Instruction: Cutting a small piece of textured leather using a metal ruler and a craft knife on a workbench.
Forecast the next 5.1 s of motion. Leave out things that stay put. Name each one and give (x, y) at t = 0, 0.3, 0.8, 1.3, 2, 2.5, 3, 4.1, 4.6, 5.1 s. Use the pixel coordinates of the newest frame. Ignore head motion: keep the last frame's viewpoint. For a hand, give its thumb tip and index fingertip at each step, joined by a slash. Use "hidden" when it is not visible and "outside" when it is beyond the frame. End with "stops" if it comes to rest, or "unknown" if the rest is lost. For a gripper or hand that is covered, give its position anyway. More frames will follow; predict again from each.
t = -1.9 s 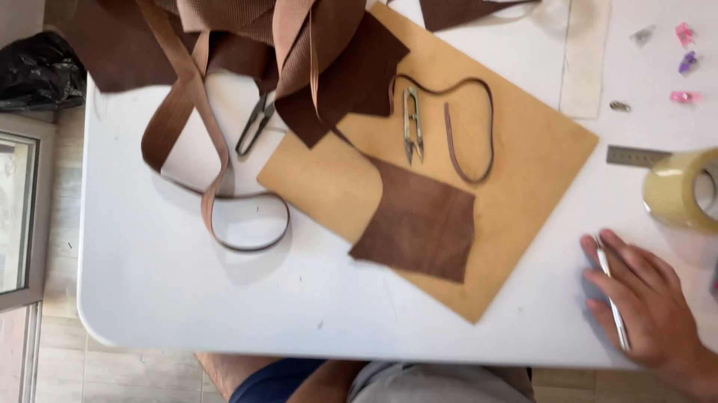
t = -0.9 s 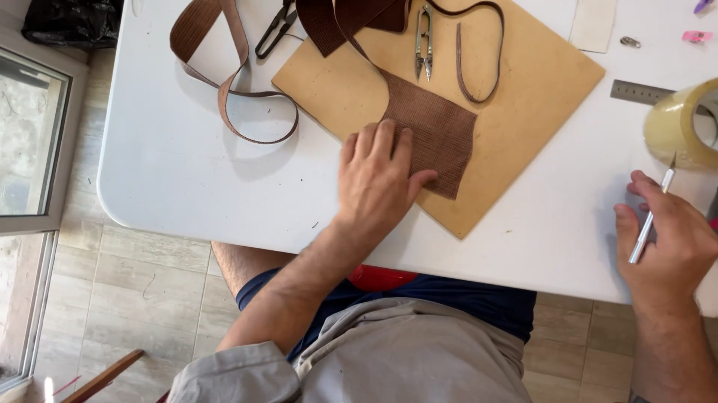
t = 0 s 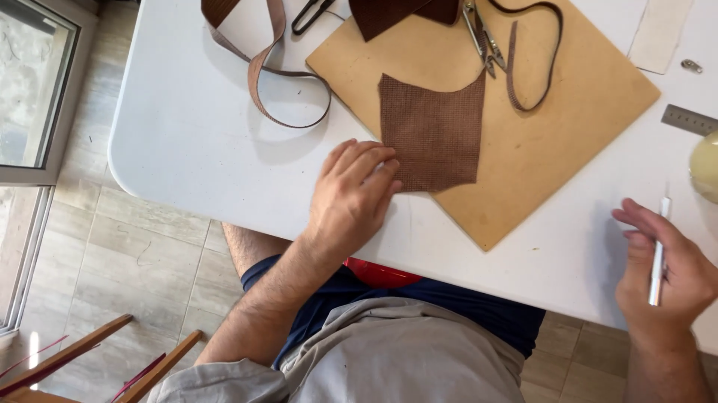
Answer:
small textured brown leather piece: (432, 137) (442, 128) (450, 114) (433, 134) (421, 165) (419, 171) (418, 171) (421, 173) stops
silver craft knife: (660, 246) (583, 172) (586, 160) (569, 147) (529, 105) (527, 108) (530, 109) (533, 101) (528, 101) (537, 111)
left hand: (400, 177)/(399, 166) (444, 170)/(413, 120) (433, 163)/(441, 115) (439, 131)/(436, 130) (456, 143)/(482, 44) (454, 142)/(480, 63) (457, 134)/(475, 61) (459, 141)/(475, 62) stops
right hand: (639, 227)/(632, 207) (561, 162)/(553, 144) (565, 149)/(559, 125) (536, 130)/(529, 126) (494, 90)/(493, 93) (488, 93)/(487, 94) (483, 93)/(479, 93) (487, 86)/(488, 89) (480, 87)/(479, 90) (497, 102)/(495, 104)

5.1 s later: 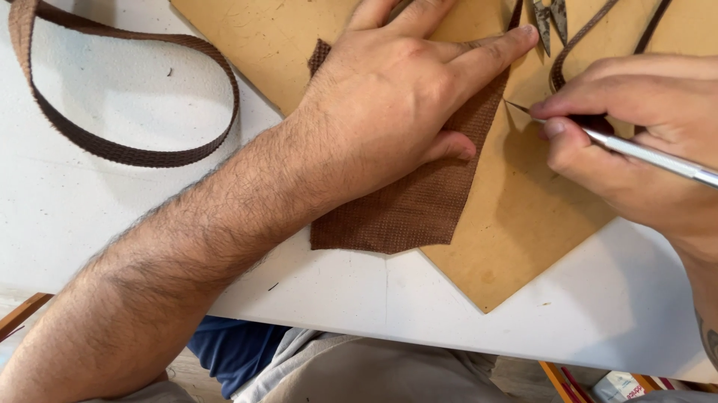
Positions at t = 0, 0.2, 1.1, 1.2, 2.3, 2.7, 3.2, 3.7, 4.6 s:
silver craft knife: (619, 144) (616, 130) (625, 137) (626, 143) (638, 133) (626, 133) (650, 154) (616, 147) (613, 152)
left hand: (472, 166)/(523, 32) (473, 164)/(526, 30) (474, 165)/(527, 31) (473, 163)/(526, 31) (466, 163)/(530, 25) (472, 162)/(531, 25) (465, 165)/(534, 19) (464, 162)/(541, 17) (464, 157)/(541, 16)
right hand: (546, 109)/(539, 111) (550, 96)/(542, 93) (545, 102)/(531, 100) (547, 108)/(541, 112) (559, 101)/(551, 100) (538, 82)/(527, 89) (555, 103)/(550, 100) (538, 93)/(528, 98) (538, 99)/(534, 110)

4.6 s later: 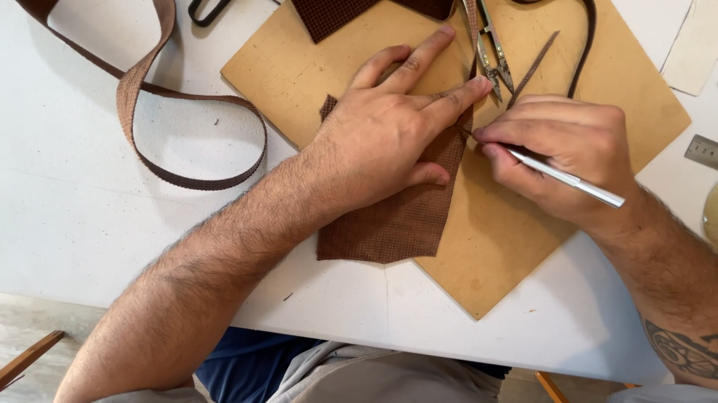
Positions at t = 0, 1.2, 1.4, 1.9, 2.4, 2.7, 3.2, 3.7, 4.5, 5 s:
small textured brown leather piece: (390, 213) (393, 212) (389, 212) (395, 202) (392, 221) (468, 216) (477, 222) stops
silver craft knife: (546, 169) (547, 166) (548, 167) (609, 277) outside outside outside outside outside outside
long metal ruler: (702, 152) (702, 152) (702, 152) (702, 152) (702, 152) (702, 152) outside (711, 151) (657, 186) outside
roll of clear packing tape: (711, 215) (711, 215) (711, 215) (711, 215) (711, 215) (711, 215) outside (659, 300) (698, 321) (698, 321)
left hand: (444, 183)/(485, 78) (444, 187)/(485, 77) (443, 189)/(483, 75) (442, 184)/(489, 89) (457, 179)/(450, 182) (523, 177)/(539, 155) (675, 152)/outside (684, 102)/(691, 108) (429, 391)/(414, 385) (521, 381)/(489, 355)
right hand: (488, 134)/(487, 142) (486, 132)/(483, 140) (488, 131)/(484, 143) (570, 241)/(563, 216) (589, 376)/(589, 360) outside/(636, 391) outside (688, 361)/(698, 391) outside outside/(634, 359)

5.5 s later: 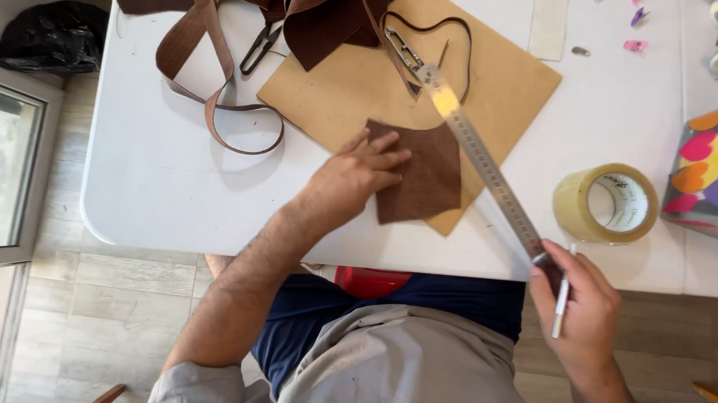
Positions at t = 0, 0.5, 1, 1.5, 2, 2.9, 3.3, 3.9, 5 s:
small textured brown leather piece: (417, 171) (416, 146) (409, 160) (417, 157) (407, 138) (408, 144) (406, 150) stops
silver craft knife: (563, 291) (511, 291) (510, 317) (569, 293) (509, 298) (500, 350) (503, 361) (506, 359) (509, 362)
long metal ruler: (485, 166) (453, 157) (429, 189) (485, 169) (453, 171) (443, 200) (438, 207) (443, 202) (443, 209)
left hand: (364, 181)/(397, 181) (423, 191)/(417, 157) (387, 189)/(387, 159) (392, 190)/(401, 164) (441, 193)/(423, 146) (439, 188)/(421, 147) (432, 196)/(414, 163) (409, 175)/(411, 158) (445, 182)/(429, 143)
right hand: (534, 271)/(544, 243) (488, 283)/(483, 258) (481, 303)/(482, 280) (531, 272)/(546, 269) (483, 286)/(486, 278) (470, 326)/(495, 347) (473, 334)/(495, 356) (480, 333)/(498, 355) (474, 343)/(501, 361)

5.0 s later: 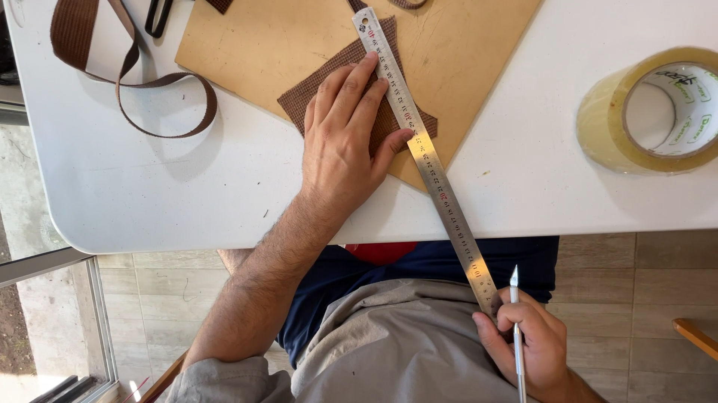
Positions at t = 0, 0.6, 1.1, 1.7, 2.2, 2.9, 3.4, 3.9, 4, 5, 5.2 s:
small textured brown leather piece: (361, 95) (361, 94) (359, 94) (356, 88) (350, 84) (352, 94) (354, 96) (352, 96) (351, 97) (359, 102) (357, 99)
silver craft knife: (518, 336) (519, 332) (593, 282) (452, 22) (436, 32) (435, 37) (454, 47) (477, 113) (475, 120) (484, 175) (483, 176)
long metal ruler: (426, 159) (427, 159) (433, 173) (424, 153) (411, 139) (413, 143) (417, 151) stops
left hand: (414, 127)/(383, 79) (414, 129)/(385, 79) (417, 140)/(384, 77) (419, 132)/(381, 69) (414, 125)/(375, 70) (412, 124)/(376, 64) (412, 130)/(375, 83) stops
right hand: (477, 315)/(508, 336) (477, 312)/(507, 331) (572, 243)/(534, 231) (403, 16)/(398, 10) (397, 19)/(393, 17) (389, 19)/(383, 22) (413, 37)/(398, 38) (434, 91)/(424, 94) (434, 98)/(426, 102) (451, 146)/(440, 150) (450, 148)/(440, 149)

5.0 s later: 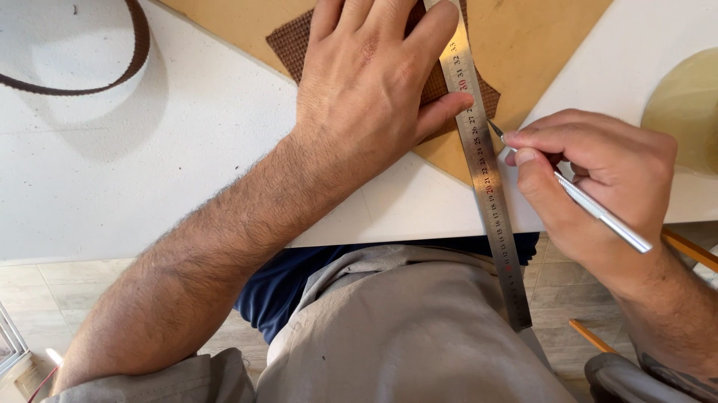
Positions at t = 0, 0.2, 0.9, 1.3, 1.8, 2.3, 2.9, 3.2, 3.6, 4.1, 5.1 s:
small textured brown leather piece: (393, 56) (391, 51) (391, 41) (385, 45) (383, 46) (384, 45) (383, 43) (382, 46) stops
silver craft knife: (572, 188) (571, 189) outside outside outside outside (579, 77) (581, 124) (578, 166) (620, 103) hidden
long metal ruler: (477, 140) (478, 138) (475, 135) (469, 129) (469, 128) (467, 131) (470, 137) (471, 139) (472, 138) (477, 142) (468, 133)
left hand: (466, 101)/(433, 34) (466, 104)/(431, 38) (467, 103)/(437, 24) (465, 104)/(432, 26) (462, 104)/(428, 30) (462, 101)/(428, 34) (465, 100)/(431, 34) (463, 99)/(433, 29) (465, 102)/(441, 16) (465, 110)/(433, 27) (461, 106)/(428, 34)
right hand: (526, 142)/(507, 143) (526, 144)/(508, 143) outside outside outside outside (501, 41)/(489, 53) (502, 75)/(493, 82) (513, 120)/(503, 120) (560, 58)/(531, 63) outside

